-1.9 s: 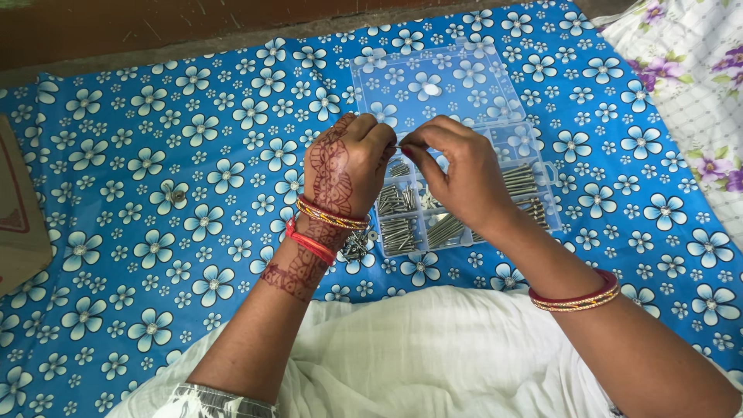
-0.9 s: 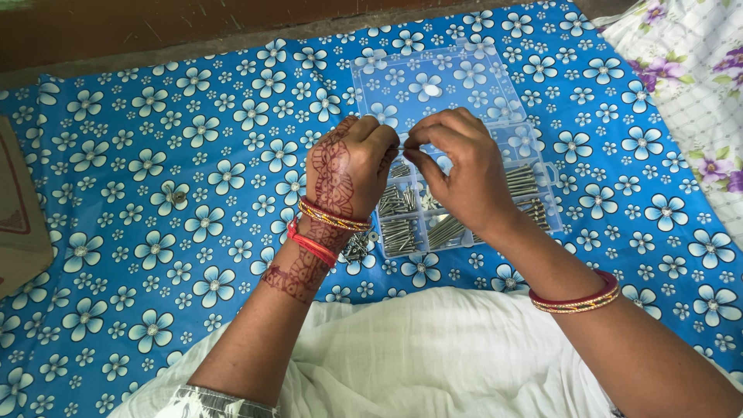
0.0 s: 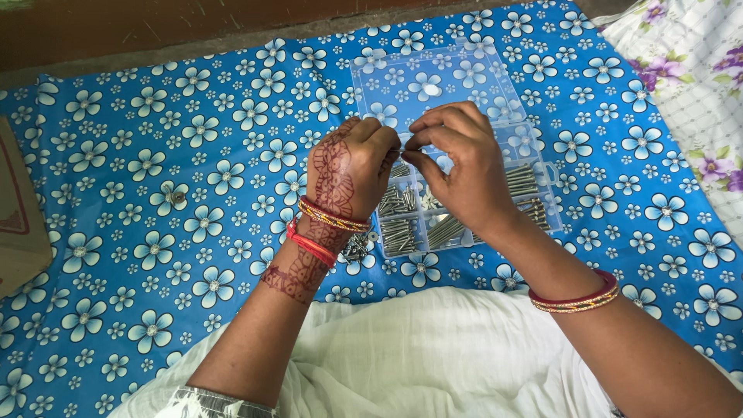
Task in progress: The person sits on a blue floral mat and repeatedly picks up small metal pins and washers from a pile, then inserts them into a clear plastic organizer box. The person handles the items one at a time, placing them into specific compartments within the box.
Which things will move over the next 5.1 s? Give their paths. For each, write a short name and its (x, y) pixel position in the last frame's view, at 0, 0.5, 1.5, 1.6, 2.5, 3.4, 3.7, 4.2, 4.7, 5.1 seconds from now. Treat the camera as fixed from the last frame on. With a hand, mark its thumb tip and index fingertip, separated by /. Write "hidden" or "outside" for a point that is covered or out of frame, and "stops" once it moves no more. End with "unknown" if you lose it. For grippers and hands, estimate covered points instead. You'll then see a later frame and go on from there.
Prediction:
left hand: (395, 149)/(391, 147) (378, 161)/(374, 157) (314, 211)/(312, 196) (311, 207)/(312, 196) (301, 217)/(291, 199) (330, 199)/(328, 194) (341, 198)/(340, 194) (324, 204)/(326, 200) (327, 201)/(331, 197) (334, 184)/(335, 184)
right hand: (407, 156)/(412, 145) (422, 142)/(424, 119) (407, 189)/(405, 174) (413, 197)/(407, 182) (406, 201)/(400, 189) (399, 213)/(395, 203) (395, 211)/(392, 203) (396, 211)/(393, 203) (394, 217)/(390, 205) (394, 207)/(390, 189)

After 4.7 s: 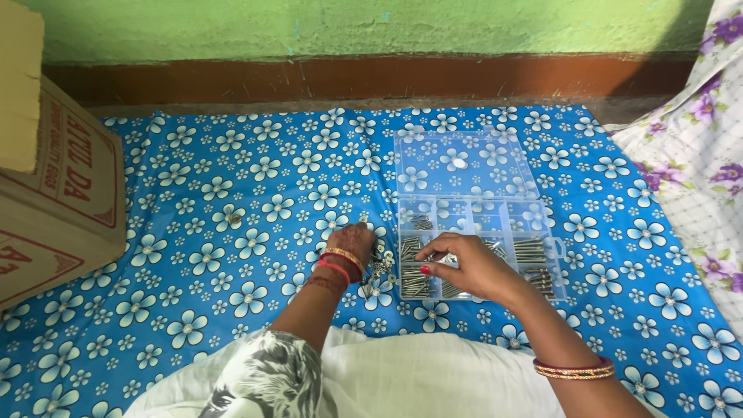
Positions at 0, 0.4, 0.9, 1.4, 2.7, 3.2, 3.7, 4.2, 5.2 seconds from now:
left hand: (361, 248)/(364, 245) (371, 235)/(372, 234) (419, 220)/(420, 215) (416, 223)/(427, 217) (426, 220)/(427, 218) (425, 220)/(426, 217) (425, 222)/(424, 219) (425, 222)/(424, 219) (349, 242)/(348, 235)
right hand: (422, 271)/(419, 260) (424, 262)/(421, 247) (434, 230)/(428, 215) (437, 232)/(437, 218) (439, 224)/(438, 218) (440, 226)/(441, 220) (441, 225)/(442, 218) (438, 230)/(438, 223) (444, 225)/(442, 224)

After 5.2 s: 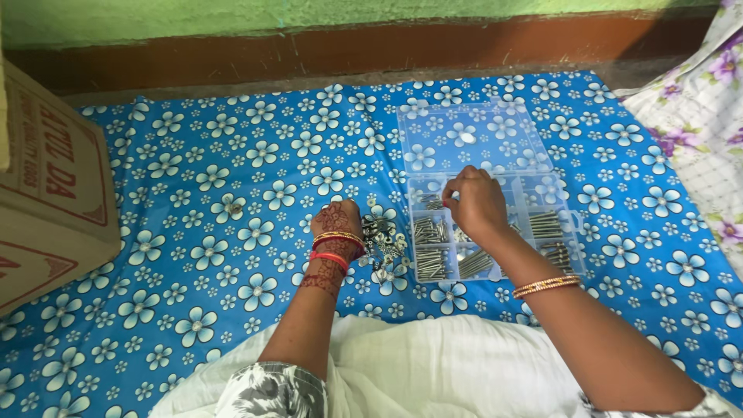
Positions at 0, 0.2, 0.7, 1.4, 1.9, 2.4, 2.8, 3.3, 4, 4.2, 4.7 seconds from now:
left hand: (350, 227)/(349, 219) (351, 240)/(345, 224) (351, 250)/(345, 233) (425, 211)/(423, 205) (433, 211)/(434, 210) stops
right hand: (447, 203)/(446, 202) (447, 202)/(446, 199) (469, 217)/(466, 209) (448, 214)/(445, 202) stops

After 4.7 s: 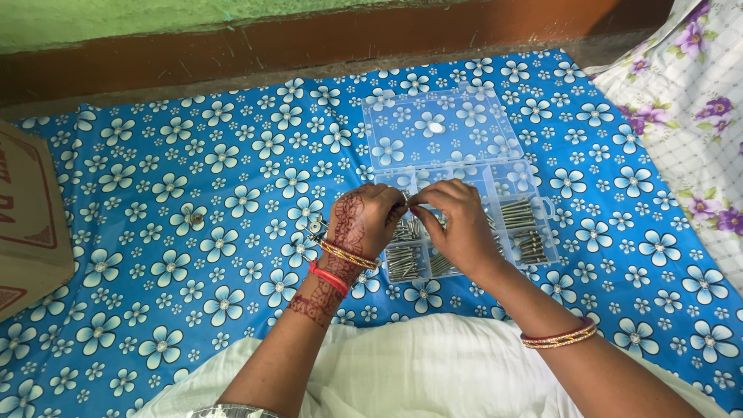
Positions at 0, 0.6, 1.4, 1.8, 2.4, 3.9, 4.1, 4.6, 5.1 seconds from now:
small metal screw: (407, 203) (389, 202) hidden hidden hidden hidden hidden hidden hidden
left hand: (404, 208)/(399, 205) (389, 204)/(386, 202) (392, 196)/(390, 191) (389, 202)/(396, 195) (326, 215)/(322, 209) (338, 226)/(343, 211) (338, 234)/(356, 221) (349, 184)/(344, 173) (382, 190)/(379, 184)
right hand: (415, 211)/(413, 204) (419, 204)/(418, 186) (431, 190)/(429, 168) (437, 189)/(435, 171) (433, 192)/(428, 180) (421, 208)/(417, 201) (420, 209)/(415, 201) (421, 213)/(415, 206) (408, 210)/(402, 185)

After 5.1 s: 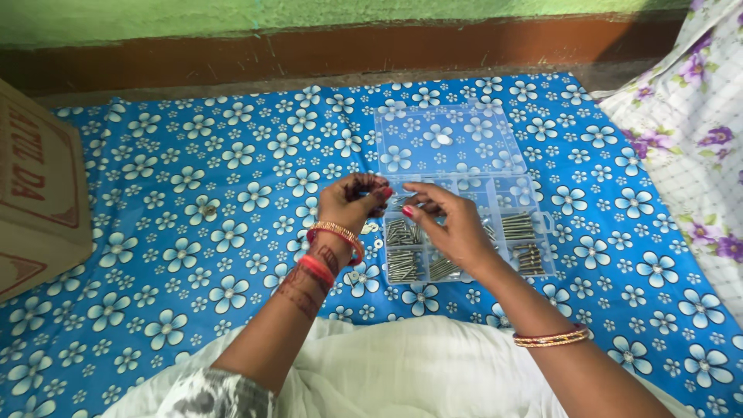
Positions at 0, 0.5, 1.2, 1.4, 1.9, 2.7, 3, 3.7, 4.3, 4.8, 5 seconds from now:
small metal screw: (384, 189) (416, 196) (418, 194) (417, 194) (417, 195) (416, 197) (416, 197) hidden hidden hidden hidden
left hand: (385, 192)/(383, 187) (409, 199)/(405, 192) (409, 199)/(412, 194) (407, 199)/(412, 192) (399, 201)/(410, 195) (404, 197)/(409, 193) (404, 199)/(408, 195) (385, 202)/(382, 197) (348, 215)/(348, 208) (340, 237)/(338, 216) (346, 230)/(342, 215)
right hand: (409, 211)/(404, 187) (417, 207)/(409, 196) (427, 198)/(423, 189) (425, 196)/(422, 190) (424, 202)/(422, 193) (423, 204)/(424, 193) (424, 202)/(425, 195) (444, 185)/(446, 161) (441, 187)/(438, 162) (428, 199)/(422, 177) (425, 201)/(419, 183)

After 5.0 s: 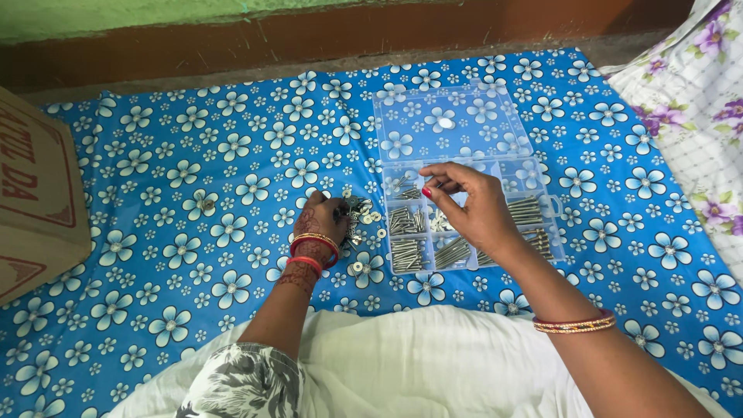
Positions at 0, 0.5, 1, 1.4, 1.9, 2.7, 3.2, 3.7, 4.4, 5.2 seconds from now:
small metal screw: hidden hidden hidden (414, 167) (407, 199) (408, 192) stops
left hand: (348, 222)/(344, 208) (349, 202)/(346, 200) (326, 186)/(324, 179) (415, 171)/(411, 151) (397, 204)/(399, 201) (398, 193)/(399, 194) (402, 196)/(400, 198) (399, 193)/(402, 194) stops
right hand: (426, 190)/(420, 172) (423, 194)/(417, 183) (418, 194)/(410, 177) (429, 179)/(420, 167) (417, 196)/(414, 185) (420, 194)/(414, 188) (421, 195)/(412, 187) (419, 194)/(416, 187) (417, 195)/(415, 190) (413, 199)/(413, 190)

